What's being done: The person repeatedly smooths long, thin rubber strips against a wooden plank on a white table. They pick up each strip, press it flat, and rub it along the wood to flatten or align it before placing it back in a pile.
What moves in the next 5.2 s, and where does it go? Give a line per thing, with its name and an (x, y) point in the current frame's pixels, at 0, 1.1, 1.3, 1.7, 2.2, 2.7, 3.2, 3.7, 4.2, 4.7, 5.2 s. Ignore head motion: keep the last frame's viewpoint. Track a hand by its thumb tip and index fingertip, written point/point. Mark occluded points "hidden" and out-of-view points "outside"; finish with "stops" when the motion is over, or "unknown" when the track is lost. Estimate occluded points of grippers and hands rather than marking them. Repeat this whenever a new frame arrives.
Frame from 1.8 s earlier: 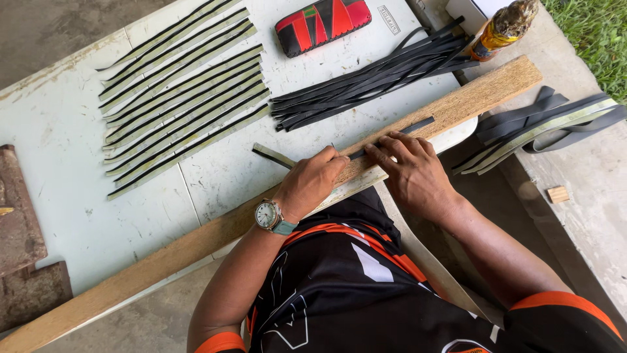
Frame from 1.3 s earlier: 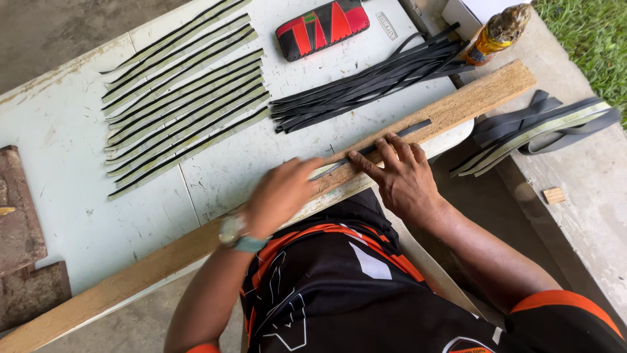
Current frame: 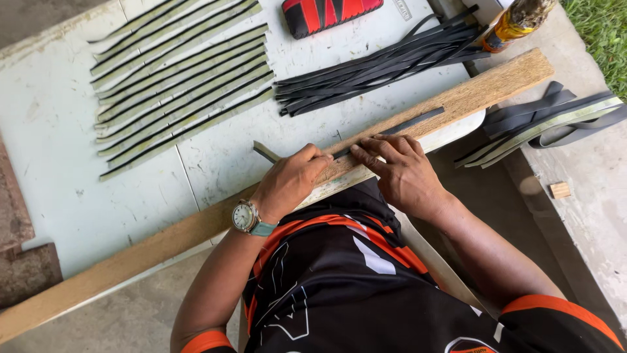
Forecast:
thin black rubber strip: (345, 152) (338, 151) (332, 155) (336, 151) (345, 145) (343, 149) (341, 149) (345, 151) (347, 148) (347, 147) (342, 149)
left hand: (315, 166)/(329, 159) (277, 189)/(266, 158) (311, 165)/(325, 154) (302, 167)/(316, 160) (311, 172)/(312, 167) (286, 182)/(299, 172) (287, 178)/(298, 169) (288, 183)/(303, 168) (282, 186)/(293, 176) (283, 183)/(289, 174) (269, 195)/(275, 183)
right hand: (383, 172)/(353, 146) (367, 166)/(346, 143) (370, 173)/(342, 145) (361, 170)/(331, 149) (343, 178)/(325, 153) (345, 184)/(313, 157) (335, 186)/(309, 159) (333, 190)/(311, 161) (336, 190)/(308, 165) (328, 189)/(299, 166) (319, 192)/(291, 169)

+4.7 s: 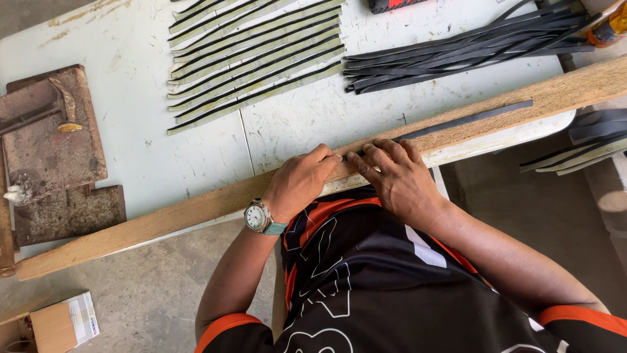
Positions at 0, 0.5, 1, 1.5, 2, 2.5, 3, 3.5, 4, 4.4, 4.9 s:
thin black rubber strip: (404, 137) (399, 139) (398, 139) (402, 137) (405, 137) (406, 135) (411, 135) (415, 128) (411, 128) (403, 130) (432, 122)
left hand: (330, 167)/(338, 158) (315, 177)/(323, 166) (317, 174)/(317, 169) (300, 177)/(308, 166) (296, 177)/(305, 165) (294, 173)/(298, 167) (294, 173)/(299, 168) (299, 192)/(294, 158) (297, 196)/(287, 160) (289, 199)/(286, 162) (430, 152)/(430, 123)
right hand: (376, 179)/(350, 152) (367, 180)/(341, 153) (348, 185)/(333, 155) (350, 182)/(323, 157) (346, 184)/(320, 159) (337, 184)/(316, 158) (333, 183)/(309, 160) (327, 188)/(307, 159) (381, 166)/(360, 136) (498, 134)/(473, 98) (543, 133)/(527, 86)

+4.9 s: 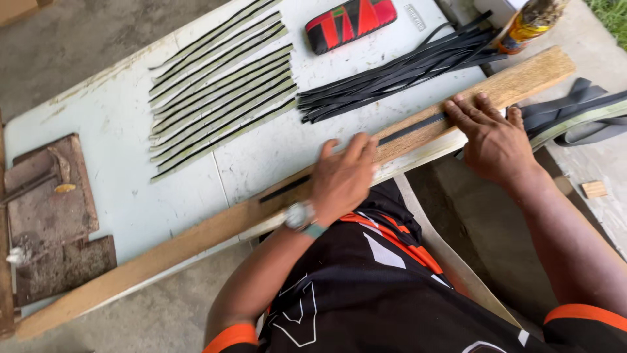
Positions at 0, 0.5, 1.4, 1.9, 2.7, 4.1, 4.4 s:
thin black rubber strip: (377, 143) (378, 147) (354, 154) (413, 67) (390, 89) stops
left hand: (371, 169)/(369, 144) (338, 184)/(336, 159) (271, 197)/(267, 194) (316, 116)/(315, 115) (344, 103)/(325, 102) (335, 105)/(329, 106) (330, 120)/(330, 119)
right hand: (473, 142)/(450, 104) (483, 139)/(461, 99) (463, 129)/(462, 112) (519, 53)/(517, 30) (367, 104)/(353, 93) (369, 106)/(357, 92) (371, 107)/(362, 86)

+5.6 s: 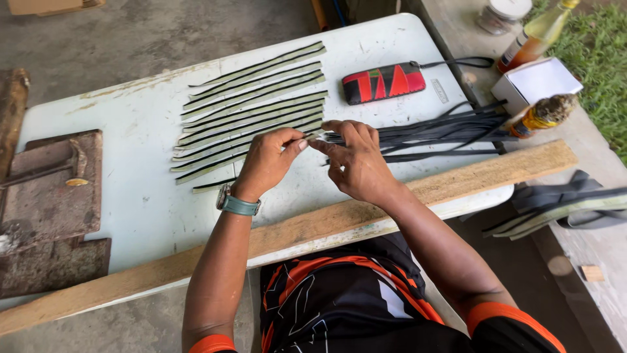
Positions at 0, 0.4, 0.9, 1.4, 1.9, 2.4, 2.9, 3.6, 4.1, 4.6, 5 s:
pale green and black rubber strip: (257, 165) (287, 161) (310, 172) (337, 207) (343, 211) (338, 214) (336, 215) (333, 216) (333, 218) (336, 214) (331, 216)
left hand: (307, 143)/(305, 139) (327, 136)/(328, 130) (237, 165)/(225, 152) (246, 233)/(242, 230) (236, 223)/(236, 212) (428, 190)/(429, 179) (424, 195)/(428, 188) (418, 199)/(425, 190) (422, 200)/(424, 190) (407, 202)/(413, 193) (403, 202)/(409, 194)
right hand: (338, 164)/(310, 145) (316, 187)/(332, 114) (396, 183)/(382, 171) (427, 187)/(428, 179) (438, 184)/(433, 178) (445, 186)/(440, 176) (443, 189)/(440, 184) (447, 198)/(442, 186) (461, 190)/(448, 172) (457, 225)/(441, 180) (448, 223)/(425, 188)

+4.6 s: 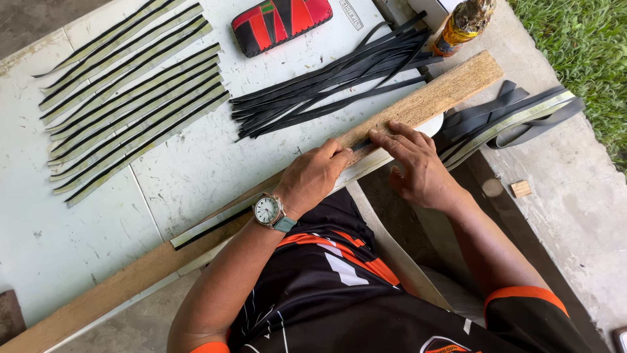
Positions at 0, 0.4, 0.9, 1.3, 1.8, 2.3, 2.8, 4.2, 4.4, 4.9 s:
pale green and black rubber strip: (270, 193) (266, 196) (268, 192) (266, 195) (277, 190) (276, 190) (280, 188) (290, 182) stops
left hand: (342, 163)/(347, 151) (338, 163)/(343, 153) (322, 173)/(326, 162) (318, 175)/(324, 163) (319, 177)/(318, 169) (299, 184)/(305, 175) (298, 187)/(303, 174) (265, 198)/(277, 187) (265, 199)/(279, 187) (272, 193)/(271, 191)
right hand: (398, 176)/(373, 131) (390, 175)/(358, 143) (383, 179)/(356, 143) (375, 183)/(344, 152) (354, 182)/(333, 154) (355, 192)/(326, 162) (337, 193)/(315, 164) (324, 198)/(299, 174) (321, 199)/(293, 177) (326, 192)/(296, 171)

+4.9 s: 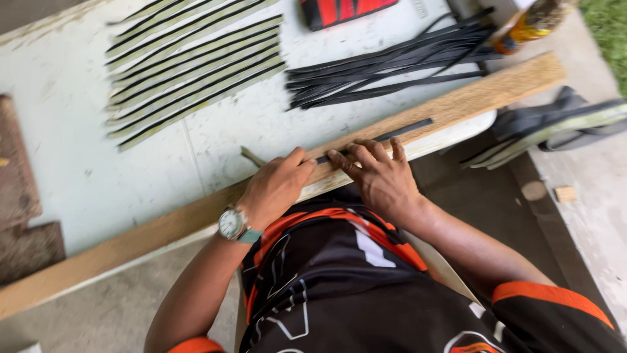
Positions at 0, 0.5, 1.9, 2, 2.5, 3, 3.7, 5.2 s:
pale green and black rubber strip: (328, 158) (319, 157) (430, 118) (430, 118) (432, 115) (429, 115) (436, 110) (430, 111)
left hand: (307, 171)/(305, 169) (298, 172)/(307, 160) (393, 137)/(400, 130) (393, 134)/(398, 130) (379, 138)/(385, 131) (368, 143)/(377, 135) (348, 149)/(360, 141) (338, 154)/(346, 147)
right hand: (360, 177)/(333, 152) (435, 139)/(430, 109) (449, 150)/(427, 118) (448, 147)/(423, 118) (433, 148)/(412, 117) (417, 151)/(398, 126) (403, 157)/(387, 130) (388, 168)/(363, 141)

